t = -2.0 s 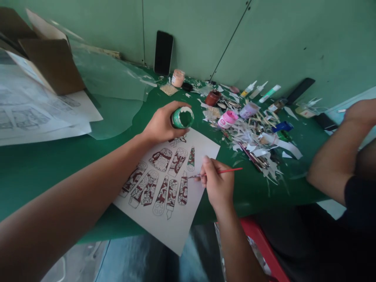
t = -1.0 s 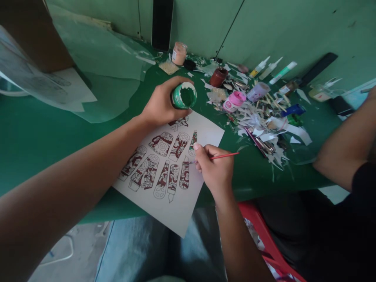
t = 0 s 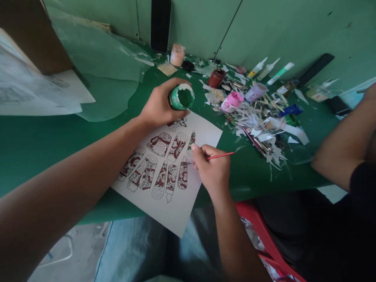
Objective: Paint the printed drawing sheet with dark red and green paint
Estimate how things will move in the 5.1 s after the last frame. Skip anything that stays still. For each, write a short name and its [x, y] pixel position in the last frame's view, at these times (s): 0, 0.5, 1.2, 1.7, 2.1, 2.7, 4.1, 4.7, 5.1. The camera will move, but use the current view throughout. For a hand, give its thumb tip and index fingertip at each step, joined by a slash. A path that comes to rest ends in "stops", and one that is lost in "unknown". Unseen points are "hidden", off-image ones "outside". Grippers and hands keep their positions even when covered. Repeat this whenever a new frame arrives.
green paint jar: [182, 97] [183, 97] [183, 101] [185, 109] [183, 101] [184, 99] [184, 99] [182, 97] [182, 96]
thin red paintbrush: [211, 157] [214, 158] [226, 157] [219, 115] [232, 140] [216, 155] [219, 157] [212, 157] [215, 156]
left hand: [187, 113]/[191, 87] [189, 114]/[191, 88] [186, 114]/[192, 90] [183, 119]/[196, 99] [185, 115]/[192, 91] [189, 115]/[193, 88] stops
right hand: [193, 145]/[200, 166] [196, 145]/[202, 165] [214, 134]/[210, 156] [208, 94]/[200, 113] [221, 119]/[215, 142] [200, 142]/[205, 163] [202, 141]/[207, 163] [196, 141]/[199, 161] [195, 142]/[201, 162]

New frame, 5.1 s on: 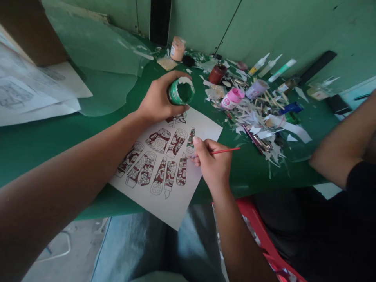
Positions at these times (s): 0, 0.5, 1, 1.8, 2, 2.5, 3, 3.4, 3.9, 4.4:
green paint jar: [182, 91] [181, 90] [179, 90] [178, 91] [177, 91] [182, 98] [182, 100] [180, 98] [179, 96] [180, 94]
thin red paintbrush: [214, 153] [213, 154] [211, 154] [209, 155] [212, 155] [242, 123] [212, 105] [221, 112] [211, 153] [210, 152]
left hand: [187, 110]/[191, 81] [187, 109]/[189, 80] [187, 108]/[186, 81] [182, 105]/[185, 79] [183, 105]/[185, 79] [183, 110]/[192, 85] [181, 111]/[191, 91] [178, 111]/[188, 87] [180, 109]/[187, 85] [181, 108]/[187, 85]
right hand: [195, 138]/[199, 159] [193, 139]/[199, 161] [193, 141]/[201, 162] [193, 141]/[200, 163] [194, 141]/[202, 162] [237, 95]/[218, 122] [199, 88]/[196, 107] [218, 87]/[208, 110] [196, 134]/[198, 157] [192, 137]/[195, 159]

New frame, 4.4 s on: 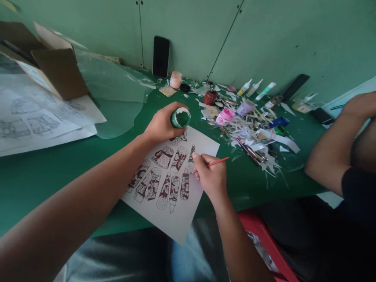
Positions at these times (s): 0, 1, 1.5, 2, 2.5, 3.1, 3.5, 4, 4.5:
thin red paintbrush: [209, 165] [210, 166] [211, 166] [212, 167] [215, 166] [211, 126] [214, 132] [215, 169] [212, 171]
right hand: [193, 153]/[197, 172] [196, 154]/[201, 173] [197, 155]/[203, 174] [200, 155]/[206, 174] [202, 151]/[207, 171] [204, 111]/[197, 125] [205, 113]/[200, 128] [206, 151]/[201, 172] [199, 156]/[202, 178]

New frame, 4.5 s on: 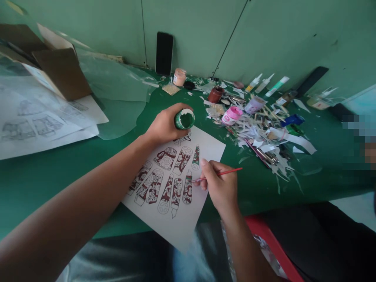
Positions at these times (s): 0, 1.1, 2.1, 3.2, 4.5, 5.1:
thin red paintbrush: [217, 175] [215, 177] [217, 131] [215, 172] stops
right hand: [203, 159]/[206, 182] [196, 163]/[201, 185] [212, 116]/[205, 129] [197, 159]/[205, 181] [195, 162]/[204, 184] [194, 162]/[204, 184]

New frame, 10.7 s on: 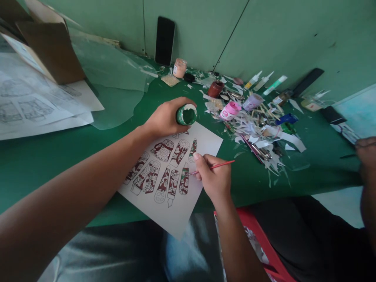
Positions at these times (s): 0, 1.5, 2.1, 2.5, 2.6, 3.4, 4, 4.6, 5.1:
thin red paintbrush: [212, 167] [224, 152] [215, 164] [213, 165] [214, 165] [217, 168] stops
right hand: [195, 153]/[200, 176] [229, 128]/[213, 153] [197, 151]/[206, 174] [197, 152]/[207, 174] [197, 152]/[207, 174] [206, 150]/[202, 172] [200, 153]/[204, 175] stops

